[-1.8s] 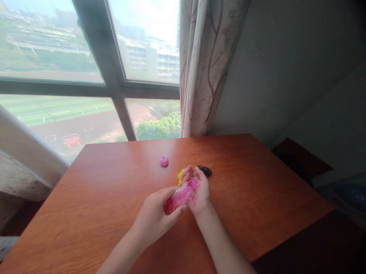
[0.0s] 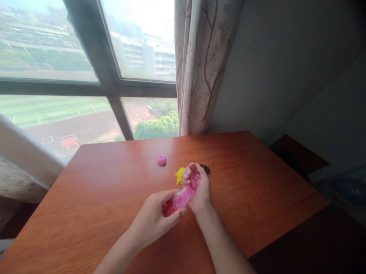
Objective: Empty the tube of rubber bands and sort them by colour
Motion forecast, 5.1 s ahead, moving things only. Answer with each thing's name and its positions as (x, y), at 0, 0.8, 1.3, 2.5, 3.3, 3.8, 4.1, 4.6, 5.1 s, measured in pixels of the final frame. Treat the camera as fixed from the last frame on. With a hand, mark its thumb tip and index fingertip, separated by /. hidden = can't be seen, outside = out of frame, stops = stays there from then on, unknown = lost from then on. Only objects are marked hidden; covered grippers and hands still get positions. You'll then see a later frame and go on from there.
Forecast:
clear plastic tube: (177, 202) (177, 199) (176, 201) (173, 199) (177, 200) (176, 197) (174, 197) (172, 194) (169, 191)
bunch of pink rubber bands: (191, 187) (188, 187) (186, 189) (181, 193) (183, 193) (182, 191) (179, 192) (175, 190) (172, 187)
left hand: (180, 210)/(182, 207) (181, 206)/(179, 209) (181, 209)/(178, 212) (179, 204)/(177, 203) (181, 206)/(182, 196) (179, 205)/(181, 195) (179, 202)/(178, 200) (178, 200)/(178, 195) (175, 195)/(176, 182)
right hand: (195, 164)/(192, 168) (191, 167)/(190, 162) (189, 167)/(187, 164) (182, 184)/(178, 169) (187, 178)/(185, 178) (187, 177)/(182, 159) (183, 183)/(178, 165) (187, 180)/(181, 167) (188, 172)/(182, 164)

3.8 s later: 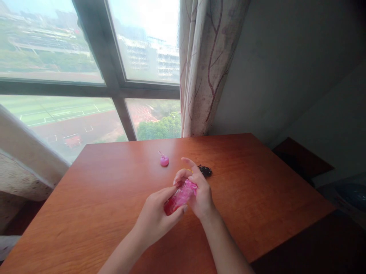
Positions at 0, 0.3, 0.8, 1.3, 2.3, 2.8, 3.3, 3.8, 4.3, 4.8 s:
clear plastic tube: (178, 198) (176, 198) (174, 195) (172, 191) (170, 192) (174, 195) (174, 195) (167, 186) (166, 185) (168, 188)
bunch of pink rubber bands: (185, 192) (182, 193) (178, 191) (175, 187) (171, 192) (171, 196) (172, 196) (165, 191) (164, 189) (166, 191)
left hand: (182, 206)/(183, 196) (182, 203)/(181, 201) (181, 201)/(181, 196) (178, 196)/(179, 182) (173, 196)/(178, 182) (171, 200)/(181, 185) (171, 200)/(181, 184) (174, 189)/(172, 177) (173, 189)/(172, 176) (174, 192)/(174, 178)
right hand: (190, 178)/(185, 161) (186, 184)/(181, 166) (190, 181)/(184, 168) (192, 173)/(185, 166) (183, 189)/(178, 189) (188, 213)/(177, 201) (189, 210)/(174, 199) (194, 184)/(189, 173) (178, 177)/(180, 171) (177, 175)/(180, 174)

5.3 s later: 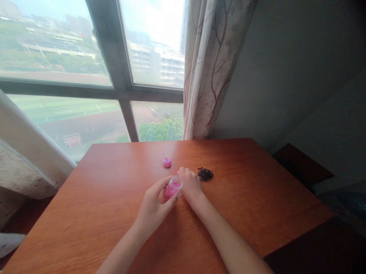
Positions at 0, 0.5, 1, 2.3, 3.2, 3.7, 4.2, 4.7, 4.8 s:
clear plastic tube: (173, 189) (173, 192) (179, 199) (177, 197) (174, 197) stops
bunch of pink rubber bands: (170, 192) (170, 196) (174, 204) (173, 201) (171, 200) stops
bunch of yellow rubber bands: (193, 177) (197, 177) (199, 175) (193, 176) (190, 177) (187, 182) stops
left hand: (178, 193)/(178, 181) (179, 195)/(179, 183) (183, 205)/(186, 192) (182, 201)/(186, 189) (182, 199)/(184, 193) (180, 198)/(180, 196) (180, 199)/(180, 197) (181, 198)/(183, 192) (181, 198)/(183, 192)
right hand: (180, 173)/(180, 176) (196, 153)/(197, 163) (198, 157)/(200, 164) (193, 160)/(194, 168) (190, 162)/(188, 167) (186, 173)/(187, 167) (185, 177)/(185, 170) (187, 168)/(186, 166) (186, 168)/(185, 166)

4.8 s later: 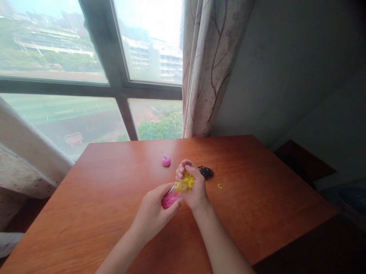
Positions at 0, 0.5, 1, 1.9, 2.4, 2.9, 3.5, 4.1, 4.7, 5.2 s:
left hand: (180, 198)/(182, 192) (178, 199)/(177, 180) (179, 198)/(182, 176) (178, 198)/(178, 181) (178, 197)/(176, 183) (178, 198)/(184, 179) (177, 198)/(178, 177) (177, 197)/(177, 175) stops
right hand: (185, 167)/(184, 165) (186, 167)/(186, 164) (186, 166)/(186, 164) (183, 173)/(183, 164) (181, 179)/(181, 167) (185, 170)/(178, 164) (180, 180)/(181, 167) (188, 171)/(184, 166) (183, 180)/(184, 166) (188, 173)/(185, 163)

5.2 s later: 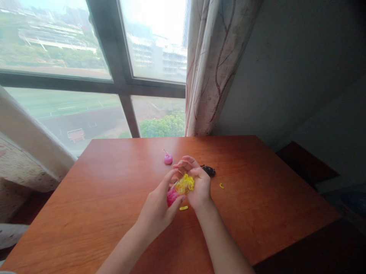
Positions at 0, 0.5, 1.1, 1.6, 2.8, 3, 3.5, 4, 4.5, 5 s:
clear plastic tube: (176, 192) (174, 191) (178, 194) (178, 193) (176, 191) (174, 190) (172, 189) (170, 190) (170, 188) (169, 187)
bunch of pink rubber bands: (172, 196) (170, 196) (173, 198) (173, 198) (171, 197) (170, 195) (167, 193) (166, 193) stops
bunch of yellow rubber bands: (185, 183) (185, 183) (188, 185) (186, 186) (184, 184) (183, 183) (180, 182) (177, 184) (176, 183) (175, 181)
left hand: (179, 196)/(178, 171) (179, 194)/(177, 171) (178, 199)/(181, 179) (178, 199)/(181, 179) (179, 196)/(179, 173) (180, 195)/(178, 173) (179, 193)/(176, 172) stops
right hand: (191, 171)/(187, 161) (186, 177)/(187, 162) (197, 158)/(191, 159) (198, 159)/(186, 158) (193, 162)/(182, 151) (189, 168)/(182, 151) (185, 177)/(185, 154) (177, 182)/(172, 160) (175, 180)/(169, 169) (180, 172)/(175, 168)

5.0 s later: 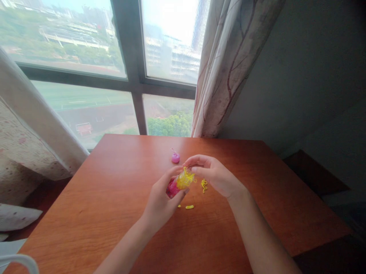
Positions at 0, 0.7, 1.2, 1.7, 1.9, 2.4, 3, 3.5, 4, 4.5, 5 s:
clear plastic tube: (177, 184) (171, 176) (172, 176) (174, 179) (174, 179) (174, 179) (175, 179) (176, 180) (180, 184) (182, 187) (182, 188)
bunch of pink rubber bands: (173, 188) (166, 183) (166, 183) (168, 184) (168, 184) (168, 185) (169, 185) (170, 186) (173, 189) (175, 191) (176, 192)
bunch of yellow rubber bands: (185, 179) (175, 171) (176, 171) (179, 174) (179, 174) (179, 175) (180, 175) (181, 176) (186, 180) (187, 183) (188, 184)
single yellow rubber band: (190, 207) (190, 207) (190, 207) (190, 207) (190, 207) (190, 206) (203, 183) hidden hidden hidden hidden
small tangle of yellow rubber bands: (179, 206) (179, 206) (196, 190) (202, 191) stops
left hand: (186, 188)/(183, 169) (179, 180)/(173, 163) (180, 181)/(174, 164) (181, 183)/(176, 166) (181, 183)/(176, 165) (181, 183)/(177, 165) (182, 184)/(177, 166) (182, 185)/(179, 167) (184, 190)/(183, 171) (185, 192)/(186, 174) (186, 194)/(187, 175)
right hand: (190, 171)/(185, 167) (180, 215)/(174, 207) (201, 191)/(196, 194) (228, 187)/(226, 185) (227, 188)/(222, 187) (195, 211)/(188, 209) (206, 193)/(200, 191) (208, 189)/(202, 186) (192, 194)/(192, 171) (196, 183)/(193, 182) (196, 180)/(193, 179)

